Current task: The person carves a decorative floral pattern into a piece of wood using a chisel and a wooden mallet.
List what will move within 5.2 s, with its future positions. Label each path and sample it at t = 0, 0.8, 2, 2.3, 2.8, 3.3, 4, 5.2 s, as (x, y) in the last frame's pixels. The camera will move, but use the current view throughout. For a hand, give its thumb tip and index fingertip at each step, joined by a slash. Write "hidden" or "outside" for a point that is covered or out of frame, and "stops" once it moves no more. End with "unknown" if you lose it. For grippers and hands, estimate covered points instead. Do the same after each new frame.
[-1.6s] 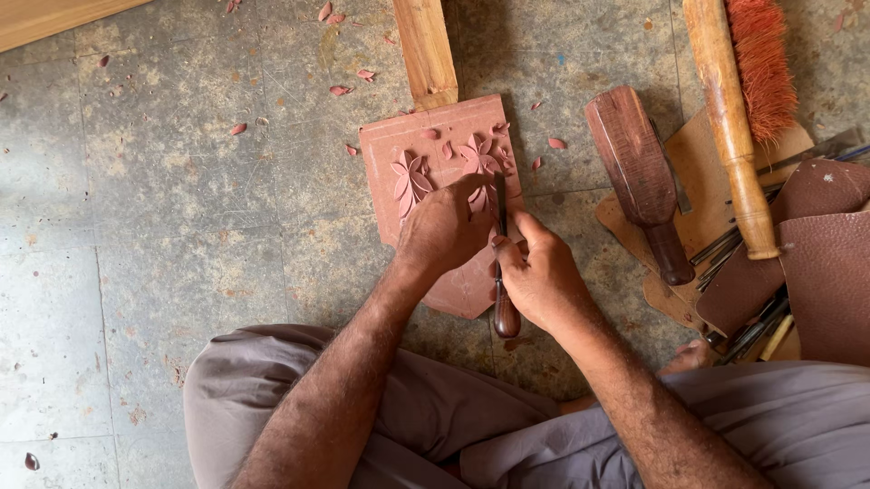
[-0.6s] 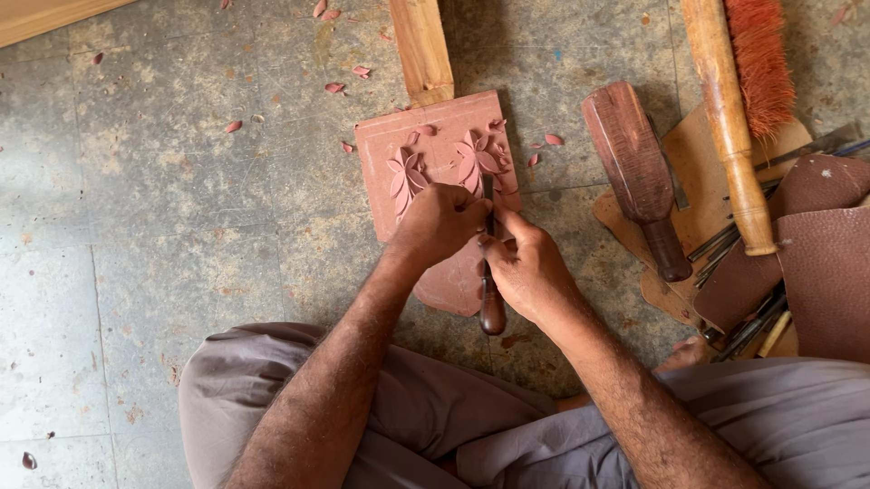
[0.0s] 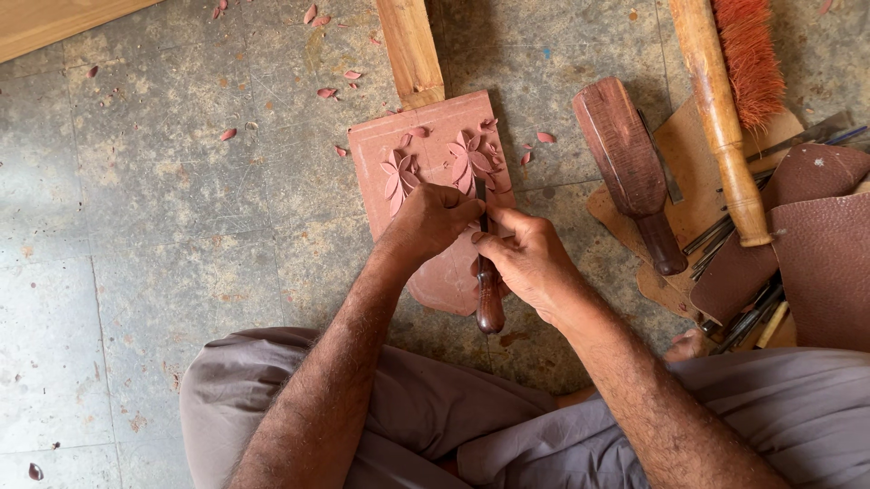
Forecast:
chisel with dark wooden handle: (485, 255) (457, 242) (419, 208) (454, 219) (457, 253) (447, 242) (437, 230) (462, 228)
left hand: (479, 207)/(471, 222) (463, 191)/(461, 207) (439, 169)/(454, 180) (460, 184)/(475, 163) (455, 180)/(453, 196) (461, 183)/(459, 193) (456, 176)/(451, 196) (470, 164)/(466, 162)
right hand: (478, 242)/(472, 213) (450, 225)/(461, 188) (422, 192)/(422, 196) (462, 187)/(495, 154) (451, 239)/(466, 205) (445, 223)/(454, 193) (439, 211)/(437, 200) (459, 216)/(489, 186)

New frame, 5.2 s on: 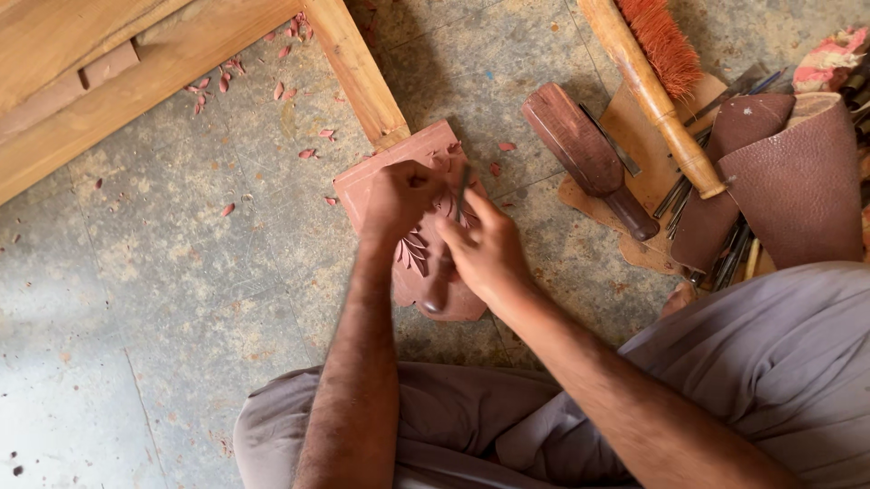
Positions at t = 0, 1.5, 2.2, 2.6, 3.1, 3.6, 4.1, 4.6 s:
chisel with dark wooden handle: (449, 238) (430, 246) (440, 245) (434, 243) (414, 228) (483, 249) (458, 265) (440, 229)
left hand: (445, 180)/(442, 179) (443, 200)/(438, 205) (443, 199)/(441, 203) (441, 199)/(437, 204) (433, 190)/(430, 201) (455, 189)/(434, 180) (448, 201)/(445, 217) (444, 188)/(450, 194)
right hand: (442, 227)/(466, 196) (424, 225)/(426, 215) (430, 219)/(430, 221) (426, 221)/(426, 220) (410, 207)/(411, 209) (474, 232)/(501, 201) (450, 252)/(462, 214) (429, 215)/(438, 190)

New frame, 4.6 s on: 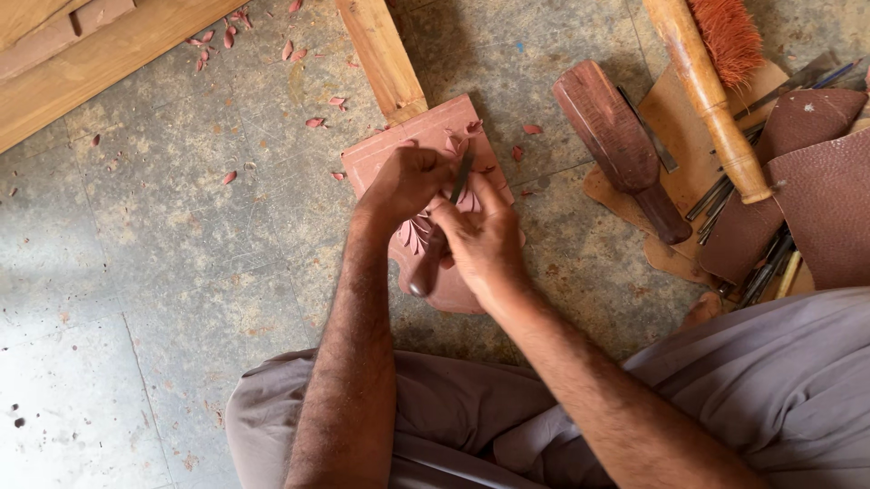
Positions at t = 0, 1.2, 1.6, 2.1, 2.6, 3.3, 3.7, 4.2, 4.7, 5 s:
chisel with dark wooden handle: (444, 220) (454, 248) (461, 257) (454, 250) (449, 246) (496, 240) (475, 254) (466, 243) (478, 261) (471, 249)
left hand: (452, 175)/(457, 181) (459, 197)/(444, 208) (462, 207)/(450, 216) (458, 191)/(453, 206) (456, 192)/(448, 203) (468, 188)/(476, 176) (447, 180)/(445, 197) (452, 190)/(448, 208) (473, 206)/(469, 217) (459, 192)/(455, 211)
right hand: (434, 205)/(445, 178) (445, 231)/(461, 191) (454, 246)/(466, 205) (445, 240)/(455, 199) (443, 238)/(461, 199) (490, 229)/(498, 196) (473, 236)/(470, 202) (460, 223)/(454, 196) (473, 236)/(469, 204) (468, 227)/(465, 195)

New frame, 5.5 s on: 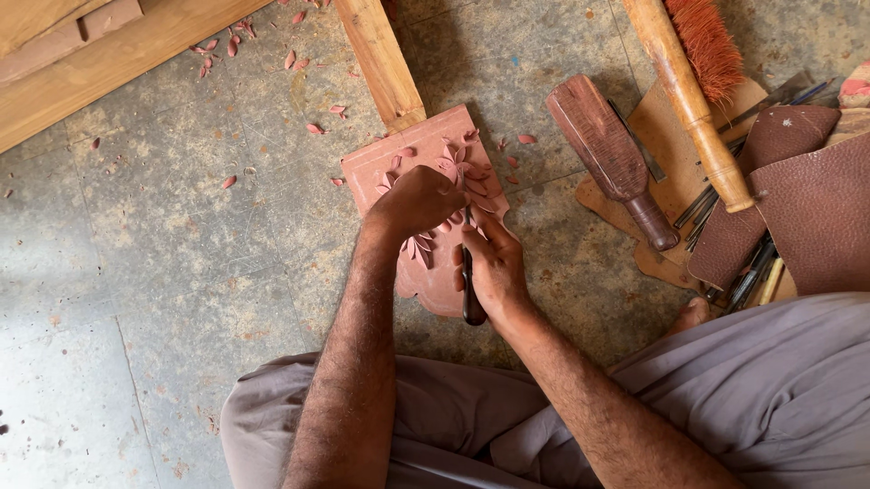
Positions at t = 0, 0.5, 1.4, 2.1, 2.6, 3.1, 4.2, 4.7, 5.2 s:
chisel with dark wooden handle: (469, 253) (477, 261) (464, 246) (465, 250) (470, 257) (495, 258) (592, 166) (582, 172) (565, 179)
left hand: (460, 199)/(455, 217) (435, 185)/(436, 154) (451, 187)/(447, 200) (454, 187)/(450, 204) (460, 201)/(453, 212) (446, 175)/(460, 170) (488, 201)/(493, 175) (417, 183)/(423, 170) (545, 281)/(560, 275)
right hand: (467, 229)/(464, 201) (473, 243)/(479, 209) (462, 229)/(460, 205) (462, 232)/(456, 208) (467, 237)/(463, 210) (494, 238)/(496, 211) (579, 156)/(577, 135) (569, 160)/(561, 151) (547, 172)/(550, 160)

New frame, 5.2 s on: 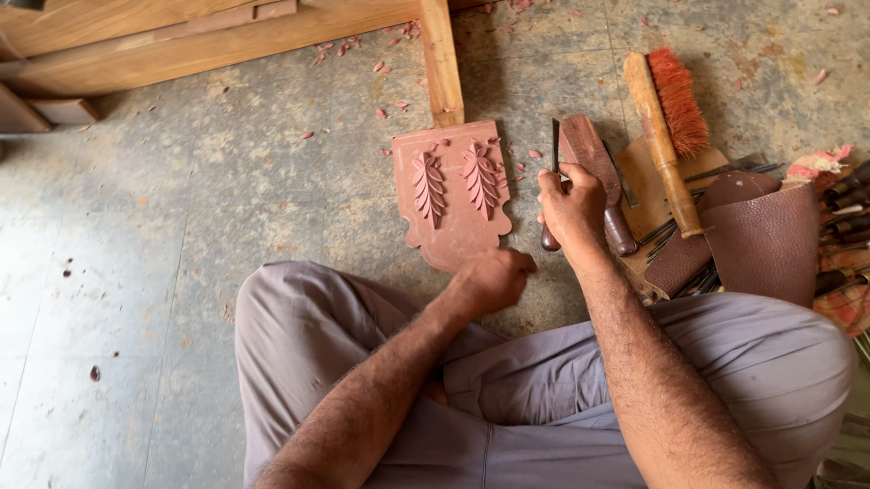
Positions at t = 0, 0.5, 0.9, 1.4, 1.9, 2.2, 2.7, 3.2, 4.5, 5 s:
chisel with dark wooden handle: (553, 185) (535, 173) (513, 172) (511, 190) (504, 211) (505, 210) (508, 218) (506, 202) (477, 235) (470, 228)
left hand: (518, 269)/(532, 271) (463, 235)/(484, 221) (459, 227)/(475, 163) (469, 205)/(480, 205) (490, 197)/(492, 220) (490, 198)/(496, 218) (492, 202)/(498, 223) (490, 197)/(491, 215) (483, 196)/(481, 207) (480, 194)/(476, 204)
right hand: (541, 173)/(546, 170) (528, 172)/(534, 158) (502, 171)/(508, 161) (503, 188)/(507, 186) (502, 222)/(501, 196) (503, 219)/(502, 196) (510, 233)/(509, 209) (507, 213)/(507, 190) (480, 228)/(486, 202) (469, 217)/(476, 198)

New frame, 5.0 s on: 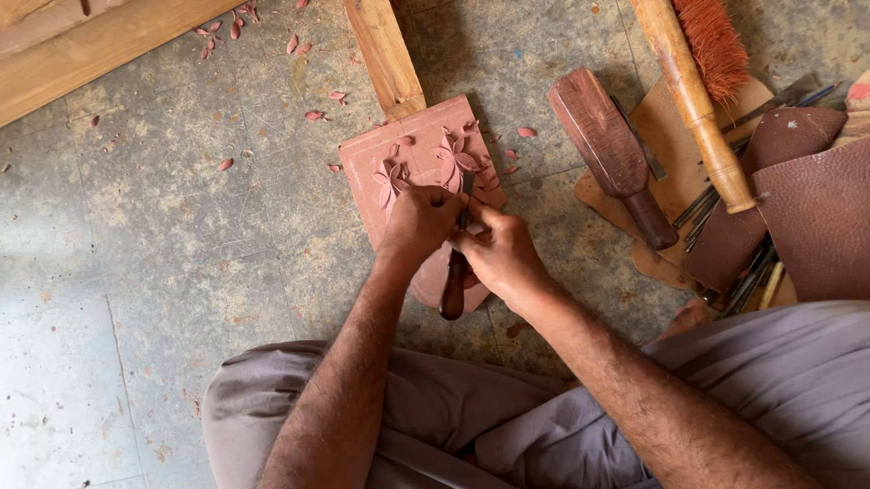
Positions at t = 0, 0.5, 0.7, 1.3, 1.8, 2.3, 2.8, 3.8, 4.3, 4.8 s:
chisel with dark wooden handle: (459, 246) (459, 242) (457, 238) (451, 234) (524, 191) (530, 210) (477, 216) (287, 271) (298, 265) (299, 266)
wooden brush with orange bristles: (697, 94) (697, 94) (697, 94) (697, 94) (697, 94) (697, 94) (697, 94) (541, 164) (505, 186) (476, 235)
left hand: (460, 199)/(459, 210) (460, 194)/(457, 215) (458, 194)/(457, 212) (458, 188)/(454, 203) (465, 187)/(471, 176) (470, 213)/(471, 178) (472, 167)/(474, 197) (242, 216)/(285, 242) (255, 213)/(300, 238) (263, 208)/(305, 235)
right hand: (455, 238)/(458, 208) (459, 229)/(448, 220) (453, 226)/(445, 219) (450, 221)/(446, 213) (515, 179)/(529, 144) (518, 211)/(532, 169) (493, 210)/(490, 181) (567, 248)/(573, 248) (557, 249)/(558, 239) (500, 298)/(516, 293)

